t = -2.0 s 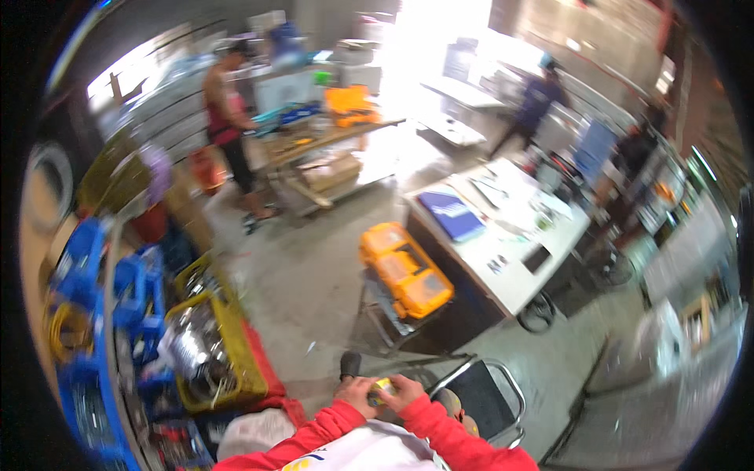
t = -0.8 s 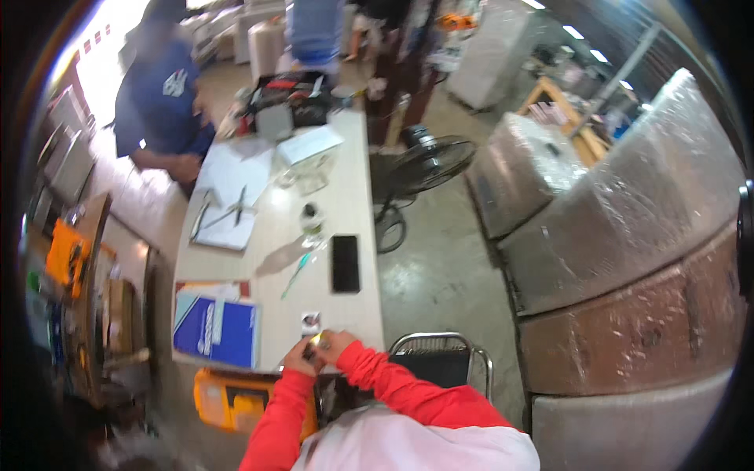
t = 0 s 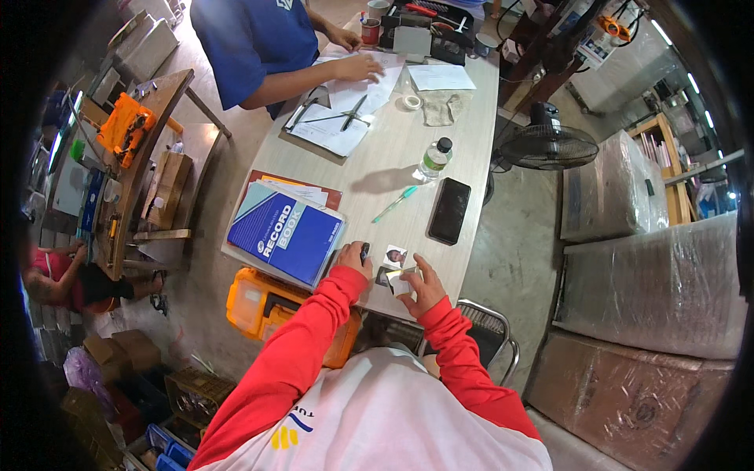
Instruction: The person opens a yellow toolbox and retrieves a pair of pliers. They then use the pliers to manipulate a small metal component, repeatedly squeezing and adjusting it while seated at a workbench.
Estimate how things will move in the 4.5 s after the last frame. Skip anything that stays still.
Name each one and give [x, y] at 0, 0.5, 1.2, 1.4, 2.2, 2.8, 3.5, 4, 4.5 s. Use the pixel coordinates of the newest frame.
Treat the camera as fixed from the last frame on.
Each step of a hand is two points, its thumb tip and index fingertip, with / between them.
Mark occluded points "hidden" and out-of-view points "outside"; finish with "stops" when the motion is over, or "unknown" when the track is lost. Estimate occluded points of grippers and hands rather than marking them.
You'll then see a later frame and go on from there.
yellow toolbox: [271, 311] [271, 311] [271, 311] [271, 311] [297, 310] [296, 306] [280, 307] stops
black marker pen: [364, 253] [363, 252] [370, 254] [366, 273] stops
small yellow ink box: [399, 281] [400, 277] [401, 277] [397, 274] [386, 269] stops
left hand: [368, 258]/[360, 242] [392, 281]/[393, 267] [381, 260]/[377, 255] [350, 297]/[346, 289] [241, 325]/[261, 322] [233, 308]/[230, 311] [214, 267]/[223, 272] [274, 305]/[270, 294] [304, 324]/[304, 306]
right hand: [401, 297]/[403, 277] [405, 302]/[406, 293] [400, 293]/[412, 269] [407, 293]/[425, 265] [344, 349]/[353, 345] [326, 354]/[338, 352] [335, 348]/[361, 325] [367, 311]/[370, 290] [365, 313]/[379, 290]

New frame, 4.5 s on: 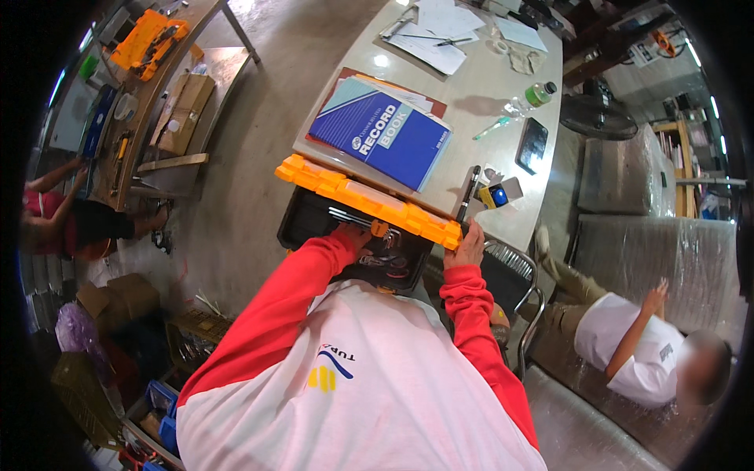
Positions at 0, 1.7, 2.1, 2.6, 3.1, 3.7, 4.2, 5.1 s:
yellow toolbox: [365, 224] [354, 225] [354, 225] [354, 225] [354, 221] [349, 225] stops
black tool tray with hex keys: [353, 238] [312, 370] [312, 359] [299, 292] [297, 284] [291, 355] [309, 364] [310, 358]
yellow and black pliers: hidden hidden [353, 214] [409, 235] hidden hidden hidden hidden
left hand: [369, 255]/[367, 235] [328, 374]/[316, 377] [327, 359]/[316, 362] [323, 304]/[309, 293] [317, 301]/[305, 289] [309, 359]/[297, 359] [324, 369]/[312, 367] [324, 361]/[313, 361]
right hand: [449, 242]/[472, 219] [328, 211]/[330, 207] [348, 210]/[348, 197] [413, 240]/[425, 229] [408, 249]/[400, 243] [368, 237]/[361, 231] [325, 230]/[322, 204] [351, 217]/[353, 205]

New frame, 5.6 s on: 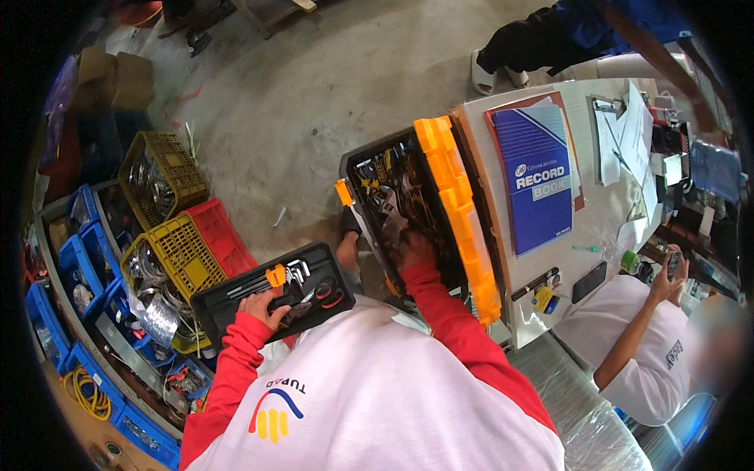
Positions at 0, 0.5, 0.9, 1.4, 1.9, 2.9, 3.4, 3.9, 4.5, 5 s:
yellow toolbox: [422, 218] [422, 218] [422, 218] [422, 218] [440, 221] [462, 260] stops
black tool tray with hex keys: [273, 296] [273, 297] [274, 289] [334, 228] [404, 213] hidden hidden hidden hidden hidden
yellow and black pliers: hidden hidden hidden [452, 263] [490, 306] [464, 333] [501, 332] [516, 345] [506, 394] [498, 375]
black marker pen: [535, 283] [535, 283] [535, 283] [535, 283] [535, 283] [541, 279] [538, 260] [576, 296] [566, 372] [517, 394]
left hand: [287, 310]/[275, 299] [288, 311]/[276, 300] [290, 307]/[277, 296] [349, 266]/[348, 243] [412, 250]/[418, 234] [516, 294]/[518, 277] [517, 274]/[517, 255] [545, 310]/[554, 287] [528, 351]/[560, 346] [489, 391]/[511, 366]
right hand: [395, 252]/[405, 242] [400, 242]/[403, 226] [382, 229]/[381, 216] [455, 260]/[451, 244] [503, 304]/[506, 286] [461, 340]/[460, 316] [494, 339]/[490, 319] [517, 351]/[514, 323] [502, 406]/[500, 387] [485, 386]/[497, 364]

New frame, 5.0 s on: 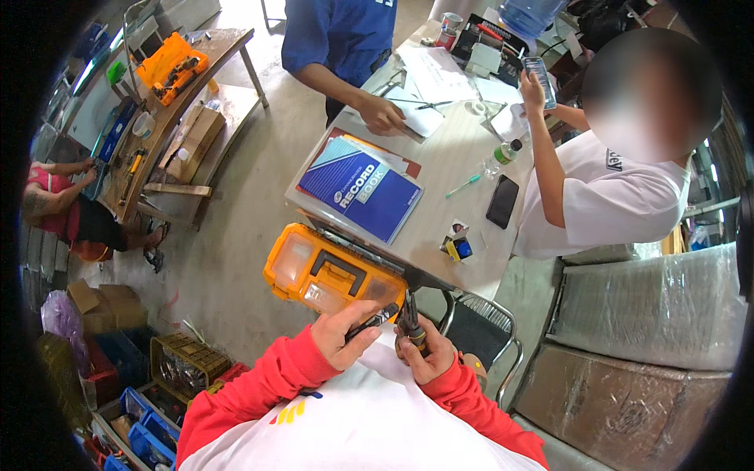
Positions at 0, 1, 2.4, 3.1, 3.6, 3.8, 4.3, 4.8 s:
yellow and black pliers: [411, 327] [404, 342] [407, 350] [406, 350] [409, 342] [413, 344] [428, 335] [386, 360]
black marker pen: [372, 320] [371, 336] [390, 347] [395, 351] [391, 344] [396, 332] [372, 278] [386, 297]
left hand: [372, 336]/[376, 309] [368, 345]/[380, 322] [384, 360]/[392, 344] [386, 359]/[397, 339] [404, 348]/[412, 331] [411, 334]/[413, 325] [374, 288]/[376, 275] [409, 288]/[393, 288]
right hand: [403, 341]/[403, 320] [403, 356]/[405, 321] [394, 364]/[388, 325] [390, 360]/[387, 316] [389, 377]/[399, 301] [389, 362]/[403, 317] [425, 348]/[401, 323] [396, 376]/[350, 359]

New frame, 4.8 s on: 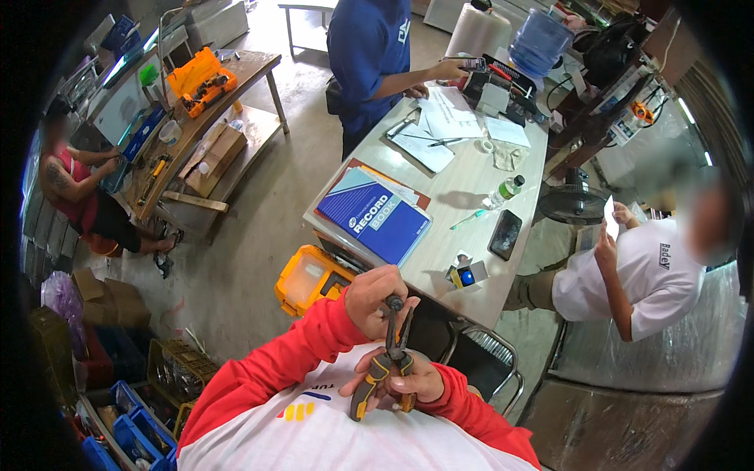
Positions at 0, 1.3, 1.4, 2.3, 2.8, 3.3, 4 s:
yellow and black pliers: [388, 365] [387, 322] [381, 326] [375, 341] [377, 354] [365, 360] [373, 379]
black marker pen: [392, 304] hidden hidden hidden hidden [371, 312] [440, 252]
left hand: [413, 302]/[398, 300] [423, 299]/[414, 290] [417, 297]/[406, 288] [416, 299]/[399, 299] [417, 305]/[394, 308] [404, 307]/[379, 314] [447, 265]/[452, 221]
right hand: [396, 380]/[355, 363] [388, 367]/[359, 359] [387, 369]/[358, 361] [375, 377]/[356, 369] [375, 381]/[358, 374] [362, 376]/[337, 367] [388, 383]/[356, 360]

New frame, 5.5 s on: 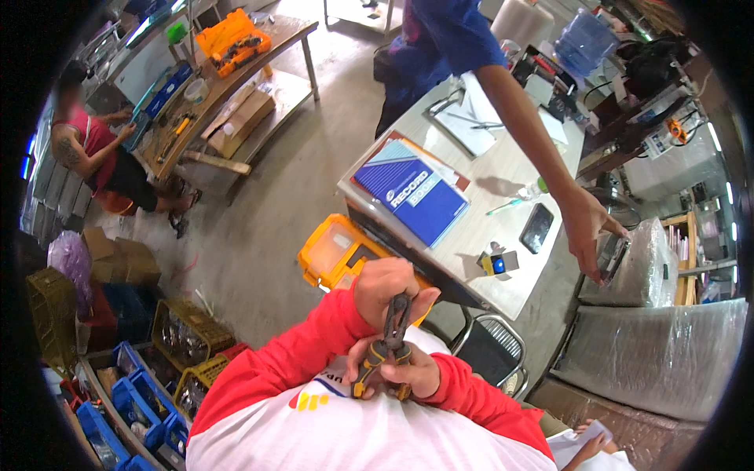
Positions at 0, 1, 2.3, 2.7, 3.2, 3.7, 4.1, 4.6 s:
black marker pen: [401, 303] [394, 287] [398, 294] [405, 294] stops
left hand: [433, 293]/[403, 298] [426, 272]/[402, 282] [428, 280]/[405, 290] [435, 281]/[409, 290] [437, 285]/[411, 293] [430, 283]/[408, 293] stops
right hand: [388, 372]/[354, 361] [390, 364]/[359, 349] [382, 361]/[356, 353] [385, 361]/[361, 352] [389, 363]/[363, 355] [382, 369]/[366, 357] stops

